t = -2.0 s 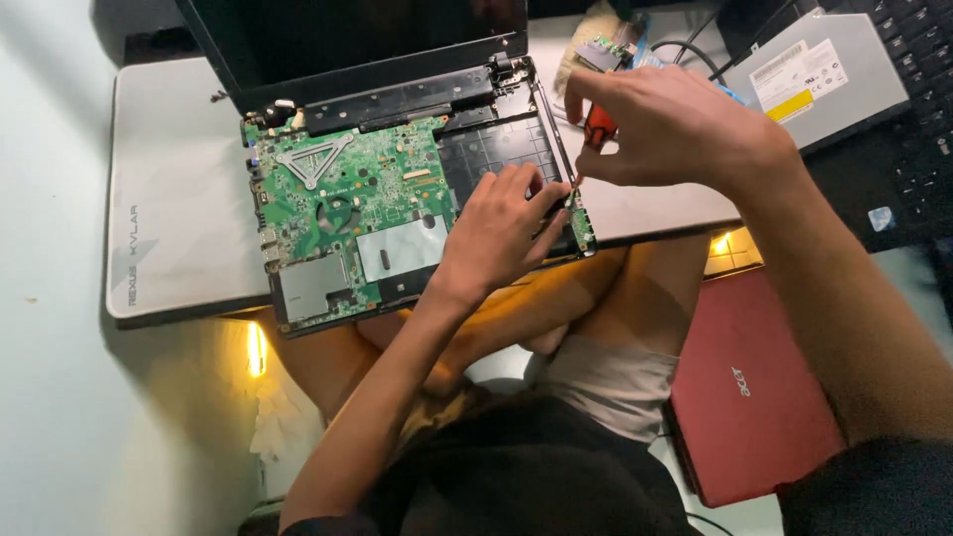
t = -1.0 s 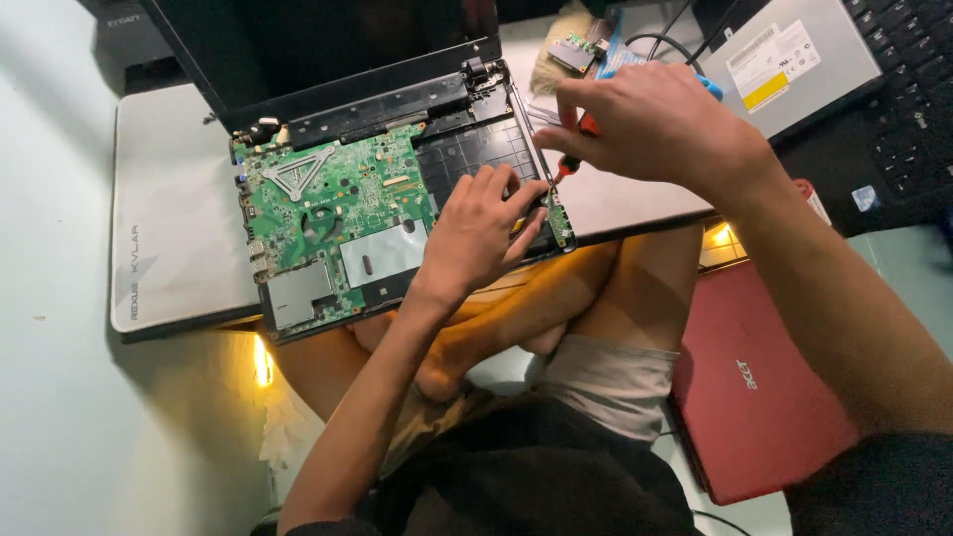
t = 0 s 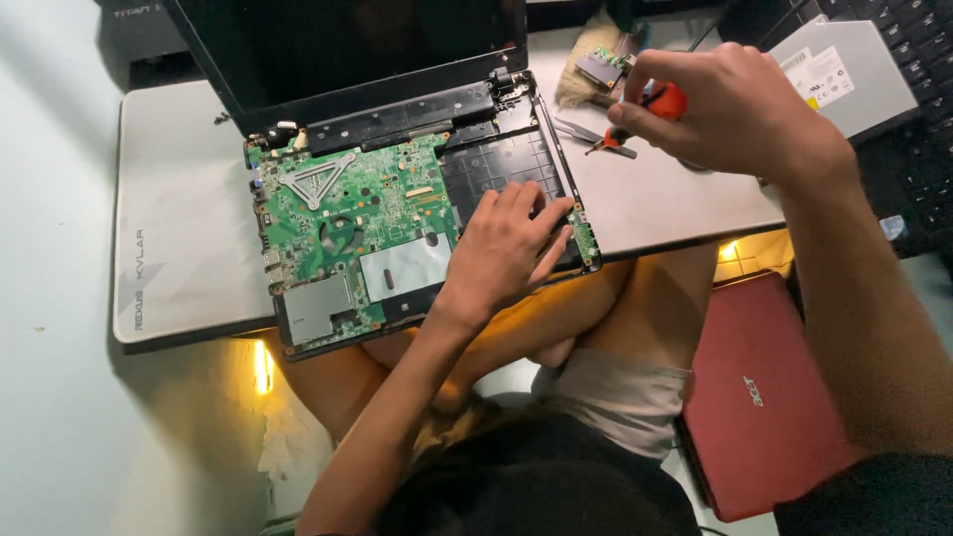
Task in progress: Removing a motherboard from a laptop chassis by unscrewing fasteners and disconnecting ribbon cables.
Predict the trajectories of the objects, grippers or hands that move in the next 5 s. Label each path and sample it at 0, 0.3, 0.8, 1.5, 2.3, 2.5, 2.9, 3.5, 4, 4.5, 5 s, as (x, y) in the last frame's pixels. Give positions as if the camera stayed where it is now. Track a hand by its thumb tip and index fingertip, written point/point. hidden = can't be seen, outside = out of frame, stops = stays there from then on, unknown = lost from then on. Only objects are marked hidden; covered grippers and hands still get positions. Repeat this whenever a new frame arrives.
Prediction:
orange and black screwdriver: (643, 115) (639, 171) (644, 165) (650, 168) (655, 168) (649, 168) (651, 170) (643, 166) (636, 171) (626, 178) (654, 226)
tiny black screw: (587, 153) (597, 163) hidden hidden hidden hidden hidden hidden hidden hidden (614, 154)
left hand: (565, 225)/(560, 199) (563, 226)/(564, 196) (567, 228)/(570, 201) (563, 225)/(565, 204) (565, 228)/(565, 205) (565, 226)/(564, 205) (564, 226)/(565, 203) (564, 226)/(566, 205) (561, 227)/(563, 203) (580, 249)/(579, 200) (582, 266)/(582, 219)
right hand: (622, 113)/(646, 95) (653, 171)/(651, 152) (632, 170)/(624, 147) (632, 168)/(619, 158) (637, 169)/(620, 156) (627, 172)/(611, 164) (629, 178)/(622, 162) (631, 170)/(629, 159) (624, 156)/(624, 145) (613, 200)/(601, 146) (643, 249)/(623, 233)

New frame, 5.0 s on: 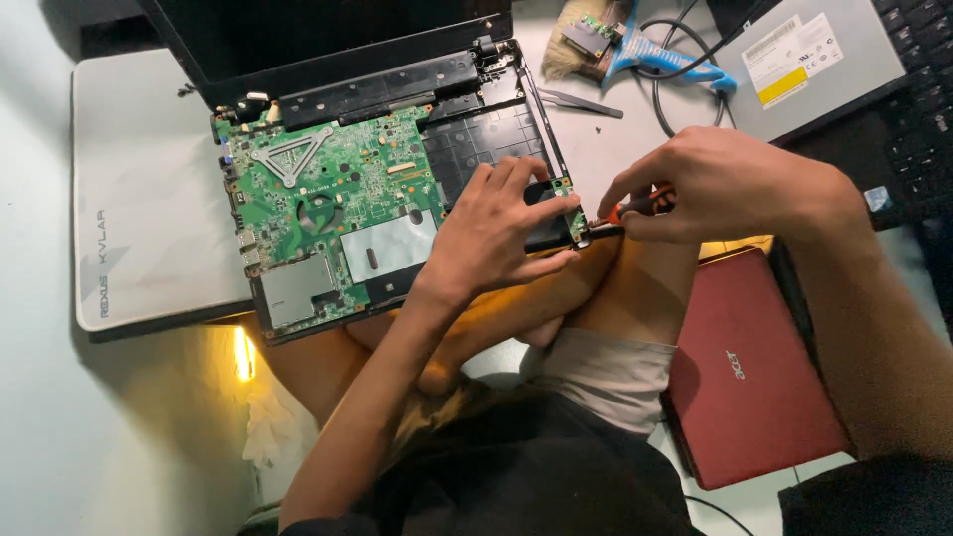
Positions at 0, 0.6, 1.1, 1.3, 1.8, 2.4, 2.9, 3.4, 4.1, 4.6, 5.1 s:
orange and black screwdriver: (643, 204) (590, 228) (592, 218) (593, 214) (594, 203) (603, 197) (603, 195) (602, 195) (600, 198) (593, 197) (600, 204)
left hand: (572, 247)/(571, 199) (575, 253)/(565, 209) (570, 254)/(554, 209) (577, 256)/(552, 213) (576, 256)/(554, 209) (573, 252)/(563, 197) (575, 252)/(560, 205) (578, 252)/(570, 200) (575, 251)/(560, 208) (575, 251)/(571, 198) (576, 255)/(575, 202)
right hand: (633, 227)/(613, 212) (599, 246)/(617, 228) (580, 222)/(605, 209) (587, 229)/(600, 211) (583, 200)/(601, 195) (578, 205)/(607, 191) (560, 223)/(603, 176) (588, 229)/(585, 180) (580, 207)/(590, 189) (551, 218)/(601, 172) (598, 223)/(588, 193)

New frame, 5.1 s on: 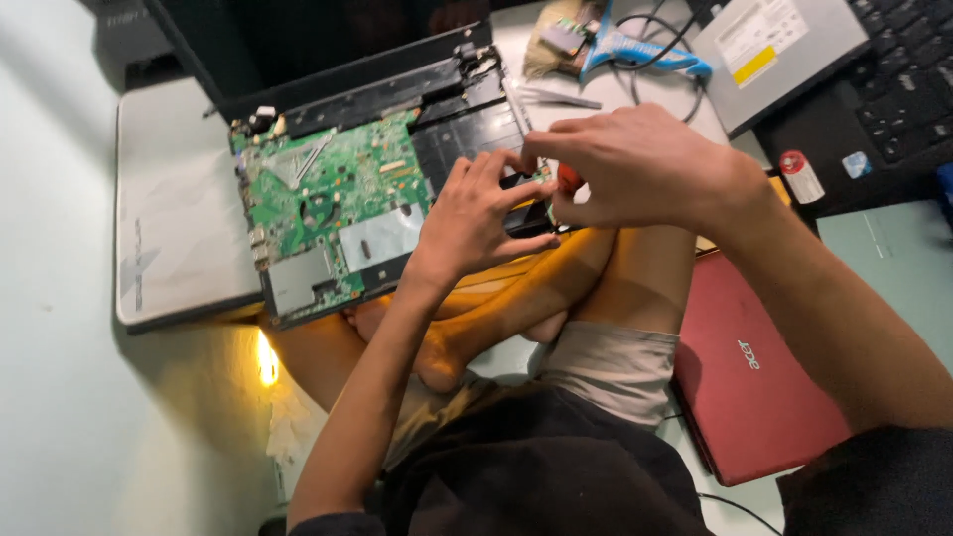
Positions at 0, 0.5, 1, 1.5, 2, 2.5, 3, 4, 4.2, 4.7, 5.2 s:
orange and black screwdriver: (567, 180) (571, 171) (562, 175) (650, 93) (619, 132) (631, 136) (633, 130) (589, 172) (589, 173) (581, 177) (592, 182)
tiny black screw: hidden hidden hidden (584, 129) (554, 148) (594, 125) (582, 119) stops
left hand: (555, 235)/(550, 184) (557, 238)/(540, 201) (556, 234)/(547, 189) (553, 232)/(549, 184) (553, 227)/(550, 175) (552, 227)/(548, 169) (550, 224)/(546, 166) (548, 242)/(509, 168) (511, 254)/(484, 188) (503, 262)/(482, 200) (485, 245)/(483, 221)
right hand: (566, 198)/(555, 170) (536, 181)/(583, 164) (554, 199)/(547, 169) (625, 117)/(650, 85) (611, 134)/(609, 129) (627, 150)/(609, 118) (627, 141)/(590, 114) (571, 215)/(546, 170) (571, 222)/(554, 181) (579, 230)/(561, 178) (586, 229)/(556, 176)

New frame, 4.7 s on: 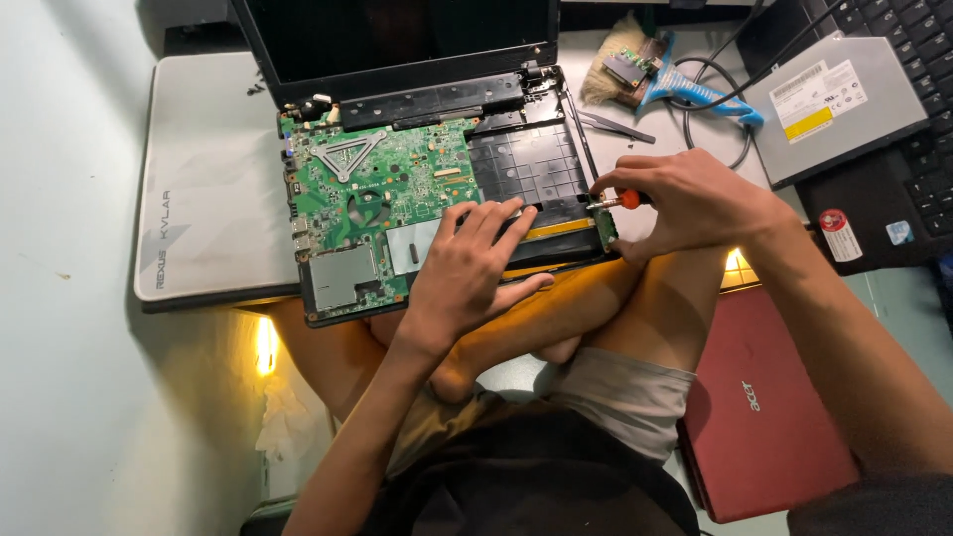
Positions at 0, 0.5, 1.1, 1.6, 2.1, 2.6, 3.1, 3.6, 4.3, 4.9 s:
orange and black screwdriver: (633, 198) (643, 204) (613, 190) (590, 201) (586, 208) (586, 210) (578, 208) (559, 190) (566, 195) (546, 169)
small green circuit board with orange ribbon cable: (605, 226) (613, 227) (564, 204) (543, 208) (539, 218) (540, 219) (534, 221) (366, 165) (153, 143) (153, 143)
left hand: (548, 274)/(535, 209) (534, 255)/(534, 231) (495, 238)/(484, 237) (489, 240)/(479, 230) (480, 236)/(472, 222) (483, 243)/(473, 226) (467, 252)/(461, 230) (225, 194)/(209, 167) (199, 197)/(143, 184) (353, 217)/(321, 179)
right hand: (623, 251)/(612, 196) (629, 250)/(607, 194) (582, 229)/(561, 173) (564, 231)/(533, 168) (558, 234)/(529, 169) (556, 232)/(529, 171) (548, 241)/(520, 170) (529, 219)/(508, 161) (539, 198)/(529, 172) (518, 183)/(519, 164)

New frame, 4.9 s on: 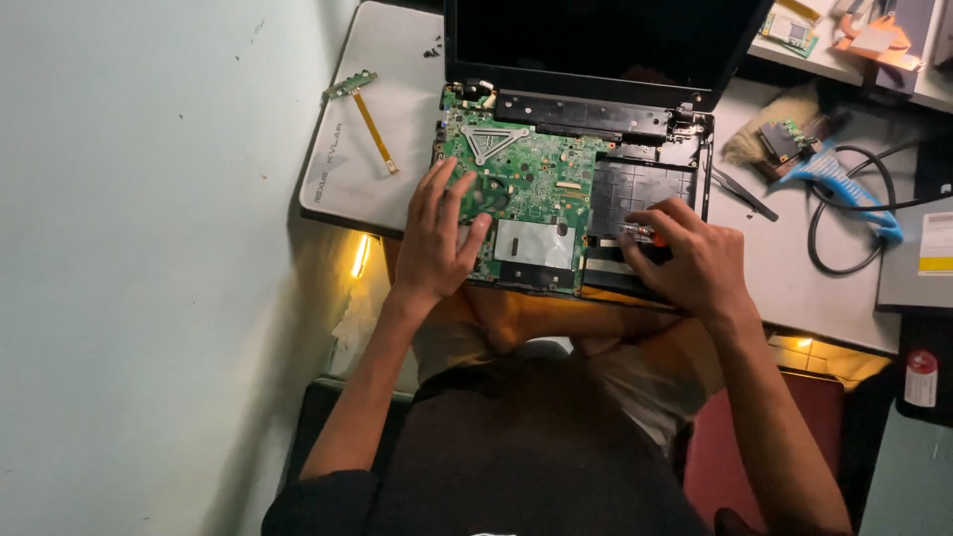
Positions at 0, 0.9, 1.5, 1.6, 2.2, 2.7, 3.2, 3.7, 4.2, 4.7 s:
orange and black screwdriver: (655, 235) (596, 144) (571, 121) (552, 113) (492, 65) (480, 60) (472, 63) (465, 57) (458, 50) (450, 44)
left hand: (488, 215)/(475, 174) (466, 196)/(444, 150) (466, 111)/(448, 83) (466, 108)/(448, 82) (468, 106)/(444, 75) (471, 113)/(444, 75) (466, 111)/(441, 74) (462, 107)/(434, 77) (460, 107)/(431, 81) (466, 108)/(438, 84)
right hand: (626, 236)/(634, 220) (573, 145)/(589, 130) (575, 135)/(562, 99) (547, 126)/(541, 88) (490, 70)/(485, 62) (478, 64)/(487, 67) (470, 68)/(495, 71) (442, 76)/(471, 70) (412, 79)/(443, 60) (449, 67)/(443, 43)

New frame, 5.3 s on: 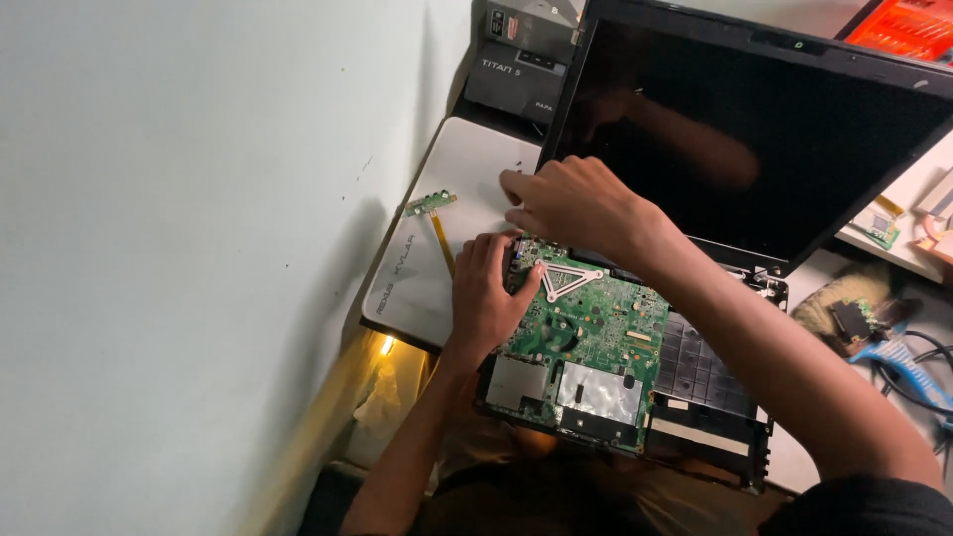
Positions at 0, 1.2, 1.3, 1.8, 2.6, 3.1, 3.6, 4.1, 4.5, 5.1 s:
orange and black screwdriver: hidden (522, 207) (523, 206) (536, 205) (547, 202) (539, 208) (553, 199) (585, 219) (592, 241) (602, 260)
tiny black screw: hidden hidden hidden hidden hidden hidden hidden (520, 246) (527, 248) (518, 226)
left hand: (545, 270)/(519, 238) (542, 268)/(525, 237) (543, 268)/(519, 244) (542, 267)/(526, 236) (541, 266)/(525, 234) (541, 265)/(524, 234) (540, 264)/(523, 232) (539, 254)/(534, 234) (531, 247)/(533, 246) (517, 229)/(516, 226)
right hand: (522, 214)/(527, 203) (533, 229)/(510, 195) (506, 235)/(525, 201) (533, 213)/(537, 201) (536, 218)/(542, 202) (535, 210)/(539, 194) (534, 212)/(551, 196) (576, 222)/(581, 210) (590, 242)/(591, 228) (601, 249)/(598, 238)

